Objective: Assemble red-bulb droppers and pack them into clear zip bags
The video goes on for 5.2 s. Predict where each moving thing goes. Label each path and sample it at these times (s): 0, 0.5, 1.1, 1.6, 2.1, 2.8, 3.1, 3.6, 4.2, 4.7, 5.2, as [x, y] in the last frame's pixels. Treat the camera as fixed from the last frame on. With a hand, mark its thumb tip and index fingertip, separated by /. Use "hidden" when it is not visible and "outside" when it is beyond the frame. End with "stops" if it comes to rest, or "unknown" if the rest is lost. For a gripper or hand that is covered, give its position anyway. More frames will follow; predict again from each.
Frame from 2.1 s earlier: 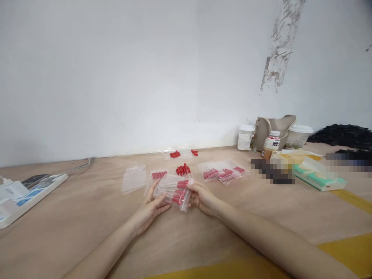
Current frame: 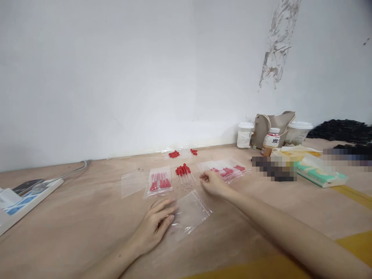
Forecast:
clear zip bag: [189, 213] [189, 216] [191, 218] [197, 216] [198, 214] [197, 213] [197, 214] [195, 213] [195, 211] stops
red-bulb dropper: hidden hidden [205, 173] [221, 186] [209, 200] [196, 213] stops
red-bulb dropper: hidden hidden hidden hidden hidden hidden hidden [191, 174] [211, 169] [219, 187] [210, 199]
left hand: [174, 221]/[181, 210] [174, 231]/[184, 217] [175, 230]/[186, 217] [178, 222]/[187, 214] [181, 231]/[186, 209] [182, 230]/[189, 210] [179, 222]/[187, 211] [180, 223]/[187, 214] [180, 225]/[187, 212] [181, 223]/[188, 211] [180, 224]/[186, 207]

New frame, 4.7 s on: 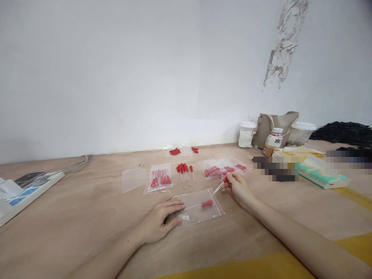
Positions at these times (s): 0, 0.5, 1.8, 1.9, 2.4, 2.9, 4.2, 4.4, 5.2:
red-bulb dropper: [220, 185] [210, 196] hidden hidden hidden hidden hidden hidden hidden
red-bulb dropper: [192, 173] [192, 173] [192, 173] [196, 170] [227, 183] [211, 194] hidden hidden hidden
red-bulb dropper: hidden hidden hidden hidden hidden hidden [186, 172] [191, 167] [224, 181]
right hand: [226, 172]/[228, 177] [219, 187]/[222, 188] [188, 169]/[190, 168] [194, 167]/[195, 163] [226, 176]/[232, 172] [215, 193]/[217, 190] [182, 170]/[186, 169] [190, 162]/[193, 165] [225, 176]/[230, 174]

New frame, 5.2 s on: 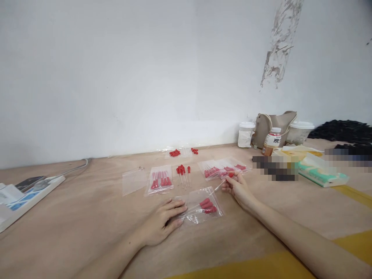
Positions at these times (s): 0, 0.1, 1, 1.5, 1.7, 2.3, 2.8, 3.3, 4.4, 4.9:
clear zip bag: [199, 206] [198, 206] [199, 205] [198, 205] [197, 205] [196, 206] [198, 206] [198, 205] [200, 207] [212, 186]
red-bulb dropper: [224, 181] [222, 183] [204, 201] [198, 204] hidden hidden hidden hidden hidden hidden
red-bulb dropper: [189, 174] [189, 174] [189, 174] [189, 174] [189, 174] [195, 168] [225, 180] [221, 185] [196, 201] hidden
left hand: [182, 221]/[189, 208] [182, 221]/[189, 208] [182, 221]/[188, 203] [181, 222]/[190, 209] [181, 221]/[190, 210] [181, 222]/[191, 209] [181, 220]/[190, 207] [182, 220]/[190, 207] [182, 221]/[191, 205] [163, 197]/[164, 184]
right hand: [224, 176]/[229, 174] [224, 177]/[228, 176] [211, 196]/[215, 193] [210, 179]/[210, 180] [195, 172]/[195, 170] [190, 163]/[190, 164] [224, 174]/[230, 168] [221, 179]/[227, 179] [211, 189]/[213, 192] [223, 174]/[223, 177]

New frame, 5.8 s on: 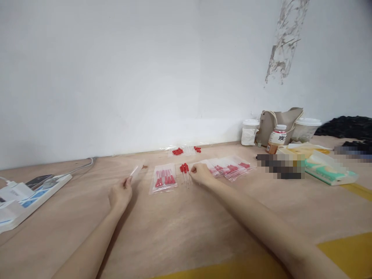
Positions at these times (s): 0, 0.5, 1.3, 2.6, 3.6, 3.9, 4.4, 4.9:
clear zip bag: [134, 174] [198, 227] hidden hidden [200, 208] stops
red-bulb dropper: hidden [188, 173] [225, 184] [225, 184] [210, 202] [208, 198] [203, 203] [200, 210]
left hand: [132, 179]/[133, 180] [174, 233]/[183, 213] unknown
right hand: [193, 172]/[192, 174] [185, 171]/[185, 169] [223, 178]/[226, 170] [224, 177]/[230, 171] [219, 203]/[219, 198] [216, 201]/[216, 197] [214, 204]/[213, 199] [211, 209]/[210, 208]

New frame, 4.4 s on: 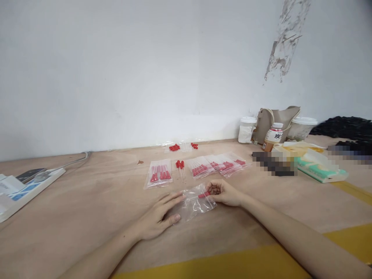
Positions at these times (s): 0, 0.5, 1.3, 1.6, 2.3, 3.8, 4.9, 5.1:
red-bulb dropper: [197, 198] [193, 205] [193, 205] [193, 205] [193, 205] [193, 205] hidden hidden
red-bulb dropper: hidden hidden [184, 168] [193, 171] [223, 178] [198, 200] hidden hidden
right hand: [207, 199]/[207, 194] [205, 204]/[204, 203] [183, 167]/[185, 161] unknown

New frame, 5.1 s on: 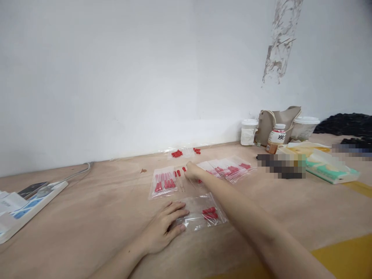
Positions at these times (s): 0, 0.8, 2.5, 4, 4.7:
red-bulb dropper: [193, 179] [223, 187] [198, 205] hidden hidden
red-bulb dropper: [180, 178] [180, 178] [190, 171] [199, 204] [196, 203]

